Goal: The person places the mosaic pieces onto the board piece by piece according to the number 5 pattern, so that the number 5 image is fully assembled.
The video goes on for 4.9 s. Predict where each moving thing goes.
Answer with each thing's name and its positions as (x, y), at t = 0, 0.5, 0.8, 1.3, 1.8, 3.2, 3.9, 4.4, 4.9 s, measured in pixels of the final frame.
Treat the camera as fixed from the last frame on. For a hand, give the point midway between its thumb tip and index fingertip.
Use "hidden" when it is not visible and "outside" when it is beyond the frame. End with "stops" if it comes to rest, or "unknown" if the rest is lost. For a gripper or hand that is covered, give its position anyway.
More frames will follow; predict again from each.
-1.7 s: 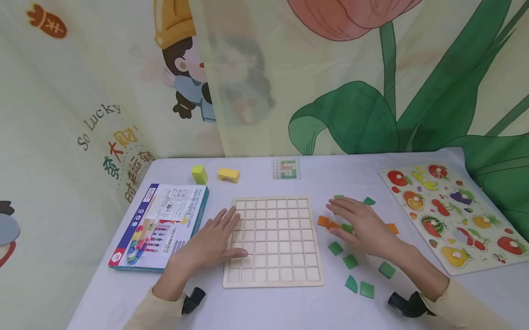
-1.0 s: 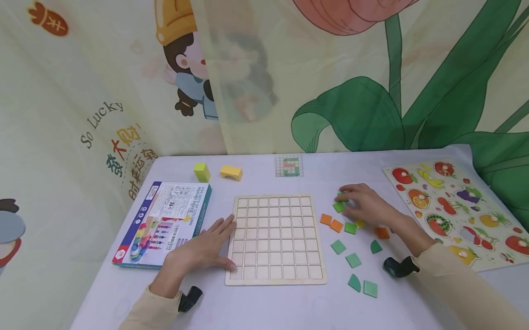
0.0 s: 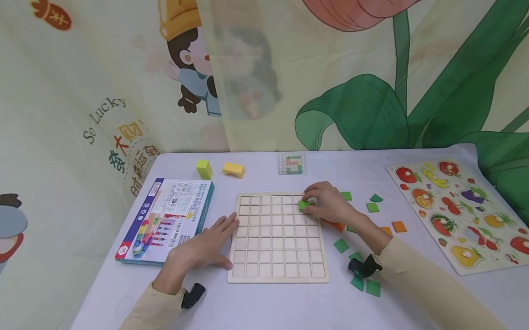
green square tile: (346, 196) (346, 196) (346, 196) (346, 196) (346, 195) (287, 208) stops
right hand: (303, 207) (298, 210) (300, 205) (342, 192) (348, 196) (288, 210) (293, 207) (352, 204) (372, 209)

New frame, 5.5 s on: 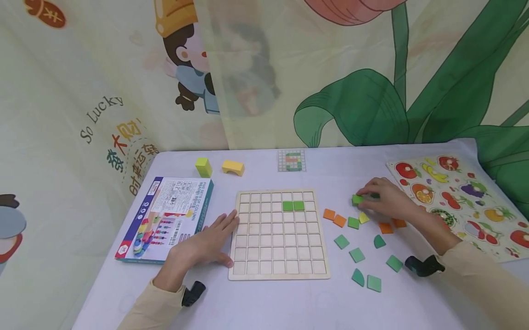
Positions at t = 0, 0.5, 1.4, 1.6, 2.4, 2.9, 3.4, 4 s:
green square tile: (357, 199) (294, 201) (277, 206) stops
dark green quarter-circle tile: (376, 194) (376, 194) (376, 194) (376, 194) (376, 194) (377, 196) (366, 188) (313, 192)
right hand: (357, 202) (294, 203) (276, 208) (277, 206) (369, 197) (376, 198) (360, 189) (312, 191)

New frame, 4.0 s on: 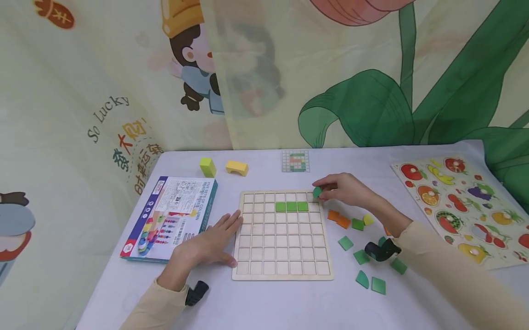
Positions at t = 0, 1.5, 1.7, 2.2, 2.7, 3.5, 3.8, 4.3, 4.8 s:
dark green quarter-circle tile: (317, 192) (269, 208) stops
orange square tile: (344, 222) (344, 222) (344, 222) (344, 222) (344, 222) (342, 210) (325, 203) (284, 210) (271, 217)
right hand: (316, 192) (267, 208) (271, 205) (328, 196) (345, 216) (343, 212) (326, 206) (284, 213) (270, 220)

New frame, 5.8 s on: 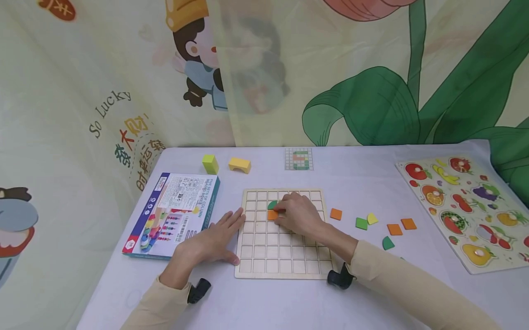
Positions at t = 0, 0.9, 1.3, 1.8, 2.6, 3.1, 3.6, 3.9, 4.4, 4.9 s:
orange square tile: (336, 214) (336, 214) (336, 214) (336, 213) (296, 214) (272, 226) stops
right hand: (273, 218) (315, 204) (339, 215) (339, 216) (298, 216) (273, 228) (273, 229) (274, 229) (309, 217) (376, 225)

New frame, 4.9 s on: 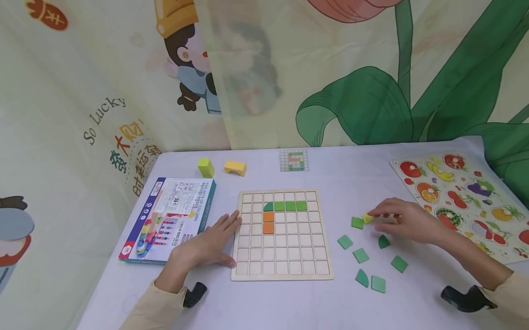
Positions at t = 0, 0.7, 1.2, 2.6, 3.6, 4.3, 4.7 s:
orange square tile: (390, 228) (390, 228) (377, 221) (280, 228) stops
right hand: (371, 224) (391, 232) (379, 224) (281, 229) (310, 222) (398, 221) (403, 223)

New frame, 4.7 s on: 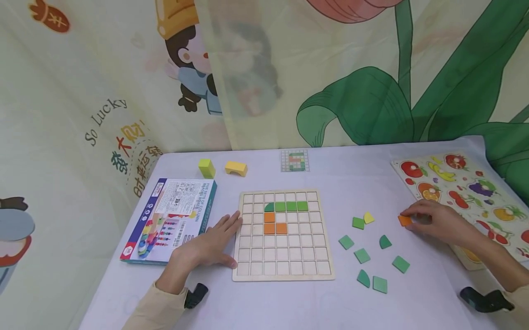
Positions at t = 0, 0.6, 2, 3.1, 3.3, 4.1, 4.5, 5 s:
orange square tile: (405, 220) (389, 216) (292, 228) stops
yellow quarter-circle tile: (369, 218) (369, 218) (369, 218) (369, 218) (369, 218) (368, 219) (369, 220) (354, 214)
right hand: (404, 223) (387, 219) (290, 231) (342, 219) (362, 218) (374, 221) (365, 222) (352, 217)

